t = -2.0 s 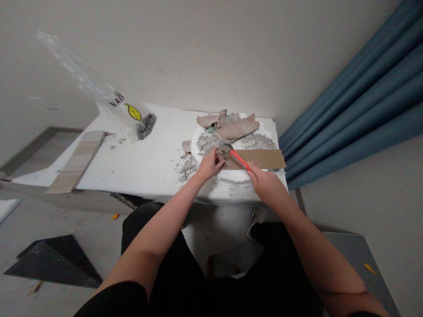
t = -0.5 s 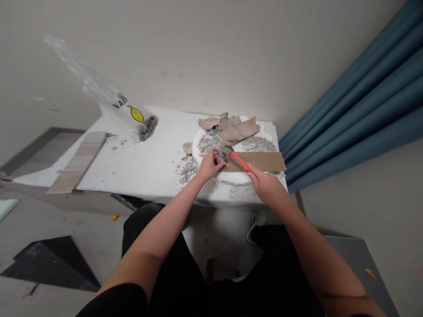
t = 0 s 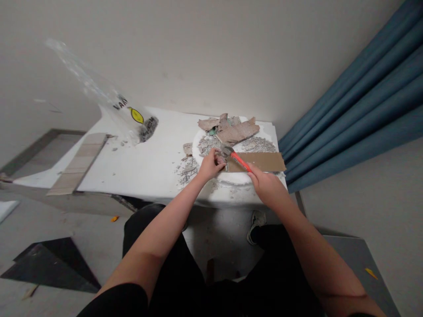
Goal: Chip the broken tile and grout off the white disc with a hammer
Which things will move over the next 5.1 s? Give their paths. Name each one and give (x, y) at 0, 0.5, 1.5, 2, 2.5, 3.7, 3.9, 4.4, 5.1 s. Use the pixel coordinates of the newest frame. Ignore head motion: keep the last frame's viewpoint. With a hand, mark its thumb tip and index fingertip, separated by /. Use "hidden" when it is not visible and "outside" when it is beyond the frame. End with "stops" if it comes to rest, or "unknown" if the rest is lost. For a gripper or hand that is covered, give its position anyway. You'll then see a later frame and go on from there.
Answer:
left hand: (225, 164)/(222, 152) (223, 164)/(220, 151) (203, 161)/(204, 158) (197, 178)/(196, 176) (195, 177)/(194, 176) (200, 160)/(200, 162) (207, 163)/(206, 161) (226, 162)/(226, 161) (226, 162)/(224, 159)

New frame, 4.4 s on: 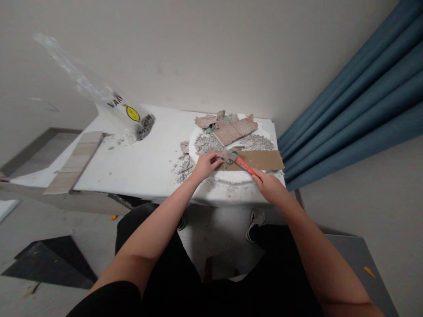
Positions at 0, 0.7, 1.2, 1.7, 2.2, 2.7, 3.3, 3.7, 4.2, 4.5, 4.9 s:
claw hammer with red and black handle: (248, 168) (248, 168) (243, 163) (240, 170) (242, 169) (238, 171) (244, 169) (248, 169) (248, 169) (249, 168) (247, 163)
left hand: (223, 161)/(222, 161) (223, 161)/(221, 158) (222, 163)/(220, 153) (211, 160)/(213, 150) (194, 176)/(192, 176) (195, 178)/(195, 176) (211, 160)/(211, 161) (223, 160)/(222, 161) (224, 159)/(220, 164) (223, 161)/(222, 162) (224, 163)/(222, 152)
right hand: (253, 177)/(247, 170) (253, 176)/(247, 169) (248, 173)/(244, 162) (245, 178)/(241, 169) (246, 177)/(243, 168) (242, 180)/(241, 168) (249, 177)/(244, 170) (253, 177)/(248, 170) (253, 178)/(247, 170) (254, 176)/(249, 167) (253, 172)/(248, 161)

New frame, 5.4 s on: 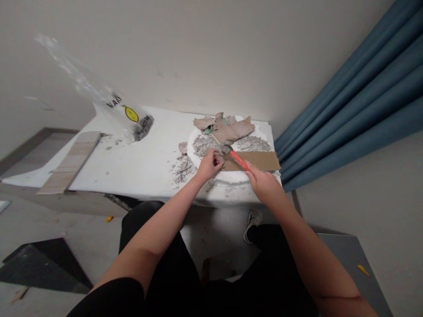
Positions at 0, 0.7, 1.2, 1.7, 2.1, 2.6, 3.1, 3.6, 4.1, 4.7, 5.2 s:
left hand: (222, 164)/(220, 154) (186, 157)/(185, 149) (192, 176)/(191, 174) (190, 156)/(190, 155) (223, 160)/(223, 162) (224, 159)/(222, 163) (224, 161)/(223, 163) (224, 161)/(223, 163) (224, 162)/(222, 149) stops

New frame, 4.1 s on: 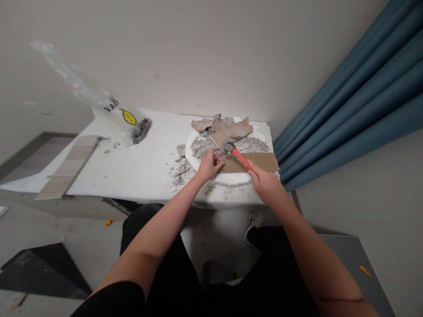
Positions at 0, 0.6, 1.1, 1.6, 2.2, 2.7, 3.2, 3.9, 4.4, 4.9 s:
claw hammer with red and black handle: (245, 163) (244, 162) (244, 164) (244, 164) (242, 169) (242, 167) (256, 158) (250, 160) (253, 163) (253, 163)
left hand: (223, 164)/(221, 151) (223, 164)/(221, 152) (223, 164)/(220, 154) (224, 163)/(220, 166) (223, 165)/(221, 167) (205, 157)/(208, 152) (198, 164)/(203, 162) (233, 258)/(235, 255) (236, 248)/(244, 240) unknown
right hand: (249, 173)/(245, 161) (247, 174)/(245, 161) (249, 175)/(245, 162) (250, 176)/(247, 162) (246, 177)/(244, 165) (245, 177)/(242, 165) (257, 164)/(253, 156) (251, 161)/(254, 160) (221, 166)/(224, 169) (223, 166)/(223, 166)

